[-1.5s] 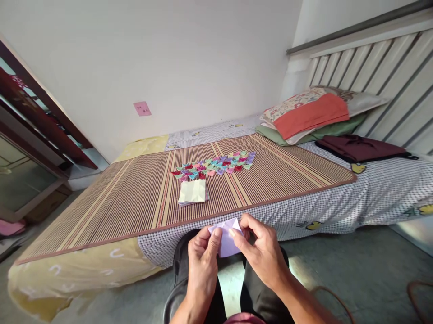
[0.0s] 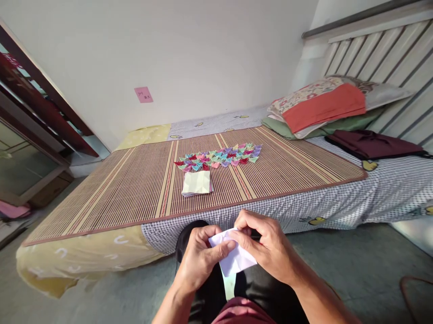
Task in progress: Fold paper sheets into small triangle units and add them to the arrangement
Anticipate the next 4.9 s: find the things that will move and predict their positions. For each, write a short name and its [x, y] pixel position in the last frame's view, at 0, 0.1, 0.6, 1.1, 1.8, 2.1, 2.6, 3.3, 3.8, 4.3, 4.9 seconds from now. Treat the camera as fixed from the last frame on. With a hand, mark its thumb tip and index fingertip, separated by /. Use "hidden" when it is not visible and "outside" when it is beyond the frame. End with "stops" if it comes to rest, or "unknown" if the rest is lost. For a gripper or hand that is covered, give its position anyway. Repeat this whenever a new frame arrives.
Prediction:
lavender folded paper: [232, 251] [232, 254] [229, 239] [236, 225] [234, 234] [235, 234] [234, 228] [236, 228] [231, 227] [233, 235] [233, 240]
left hand: [239, 245]/[219, 253] [238, 245]/[219, 254] [234, 231]/[218, 243] [238, 233]/[229, 248] [238, 227]/[227, 242] [233, 224]/[227, 243] [229, 223]/[226, 227] [232, 227]/[237, 220] [225, 220]/[226, 214] [229, 220]/[230, 223] [234, 227]/[227, 239]
right hand: [232, 229]/[242, 242] [233, 226]/[245, 243] [228, 223]/[237, 237] [240, 212]/[240, 221] [237, 215]/[245, 233] [237, 213]/[246, 232] [235, 223]/[245, 234] [235, 220]/[245, 232] [252, 210]/[246, 208] [243, 230]/[237, 232] [240, 227]/[247, 240]

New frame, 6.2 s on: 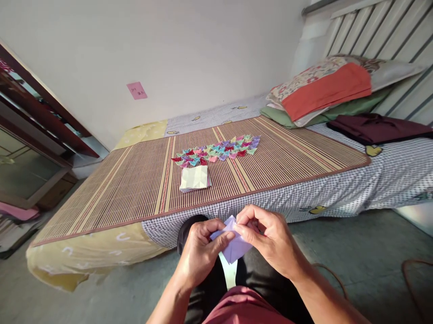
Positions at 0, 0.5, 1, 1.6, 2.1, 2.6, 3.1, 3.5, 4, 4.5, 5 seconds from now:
lavender folded paper: [232, 239] [233, 241] [229, 243] [228, 247] [229, 246] [229, 246] [229, 235] [228, 229] [230, 231] [225, 227] [229, 231]
left hand: [238, 232]/[229, 247] [241, 236]/[232, 250] [238, 239]/[223, 249] [235, 238]/[223, 238] [233, 235]/[217, 227] [233, 232]/[219, 227] [235, 227]/[227, 241] [228, 222]/[224, 236] [227, 222]/[223, 232] [223, 218]/[217, 231] [233, 224]/[227, 240]
right hand: [235, 224]/[241, 232] [233, 228]/[242, 239] [232, 228]/[240, 240] [231, 226]/[239, 239] [231, 226]/[238, 235] [231, 224]/[237, 223] [229, 229]/[231, 224] [227, 228]/[235, 233] [230, 223]/[240, 235] [247, 211]/[248, 225] [234, 217]/[230, 220]

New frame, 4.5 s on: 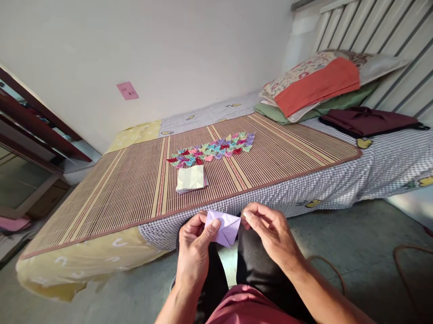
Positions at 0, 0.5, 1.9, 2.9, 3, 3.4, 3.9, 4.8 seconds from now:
lavender folded paper: [223, 228] [227, 231] [230, 243] [232, 229] [232, 227] [228, 234] [224, 231] [231, 244]
left hand: [220, 219]/[214, 232] [230, 224]/[225, 241] [230, 226]/[227, 241] [220, 221]/[222, 244] [217, 219]/[221, 239] [226, 222]/[220, 230] [219, 218]/[215, 228] [228, 229]/[224, 242]
right hand: [244, 210]/[245, 224] [231, 217]/[226, 221] [231, 221]/[231, 226] [240, 208]/[240, 217] [238, 209]/[239, 218] [226, 220]/[230, 230] [231, 218]/[239, 233] [229, 228]/[243, 241]

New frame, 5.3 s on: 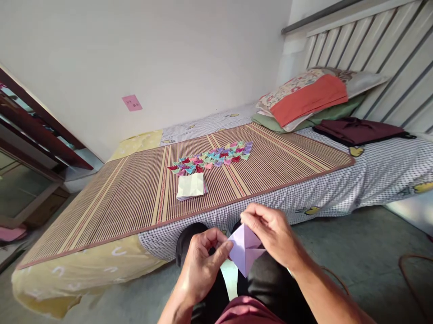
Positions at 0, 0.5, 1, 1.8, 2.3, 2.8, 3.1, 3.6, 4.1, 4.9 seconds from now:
lavender folded paper: [244, 249] [221, 219] [221, 216] [228, 218] [225, 228] [226, 227] [223, 224] [222, 228] [219, 225] [224, 228]
left hand: [235, 239]/[229, 255] [212, 218]/[212, 232] [221, 225]/[221, 236] [230, 231]/[229, 241] [215, 226]/[215, 238] [223, 228]/[221, 231] [223, 225]/[220, 228] [223, 226]/[222, 225] [225, 226]/[222, 222] [232, 229]/[229, 229]
right hand: [242, 210]/[249, 224] [272, 185]/[261, 179] [217, 219]/[223, 221] [224, 218]/[228, 223] [220, 230]/[225, 233] [224, 226]/[231, 235] [226, 222]/[232, 227] [232, 219]/[232, 227] [232, 219]/[233, 226] [232, 222]/[237, 229]

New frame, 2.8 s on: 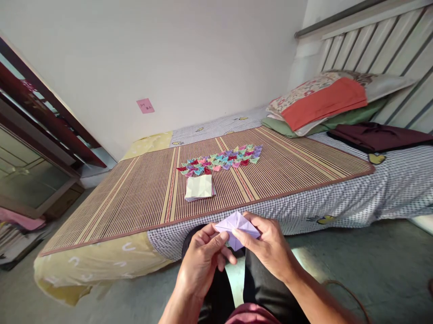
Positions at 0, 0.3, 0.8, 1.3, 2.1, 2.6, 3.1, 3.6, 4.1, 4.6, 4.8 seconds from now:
lavender folded paper: [236, 229] [233, 227] [231, 231] [228, 227] [234, 231] [236, 232] [237, 233] [238, 233] [234, 238] [229, 241] [230, 239]
left hand: [233, 231]/[230, 233] [233, 227]/[230, 231] [232, 228]/[231, 228] [235, 228]/[231, 224] [242, 232]/[238, 232] [243, 234]/[239, 235] [245, 233]/[243, 235] [242, 233]/[239, 243] [228, 230]/[241, 232] [234, 232]/[232, 229] [235, 231]/[234, 229]
right hand: [233, 228]/[240, 238] [236, 225]/[242, 230] [242, 222]/[242, 230] [242, 222]/[242, 229] [241, 225]/[247, 232] [240, 227]/[241, 226] [240, 229]/[245, 233] [239, 229]/[247, 237] [237, 237]/[245, 249] [231, 240]/[237, 254] [236, 235]/[242, 250]

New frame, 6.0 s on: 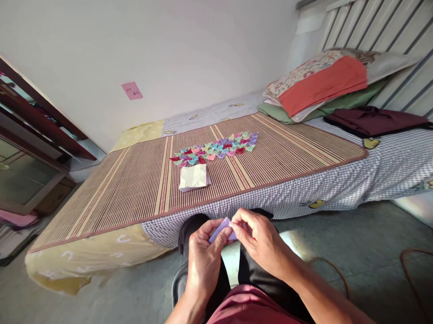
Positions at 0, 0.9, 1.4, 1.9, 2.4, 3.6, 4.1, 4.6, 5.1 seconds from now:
left hand: [233, 225]/[231, 224] [227, 225]/[225, 237] [226, 225]/[226, 238] [230, 230]/[224, 240] [222, 223]/[220, 237] [222, 223]/[219, 234] [217, 220]/[216, 231] [215, 220]/[212, 231] [233, 233]/[222, 231]
right hand: [232, 222]/[238, 234] [229, 223]/[234, 236] [230, 226]/[236, 236] [229, 227]/[236, 237] [227, 226]/[232, 231] [226, 228]/[246, 244] [225, 230]/[241, 246] [236, 218]/[242, 241] [227, 224]/[235, 236]

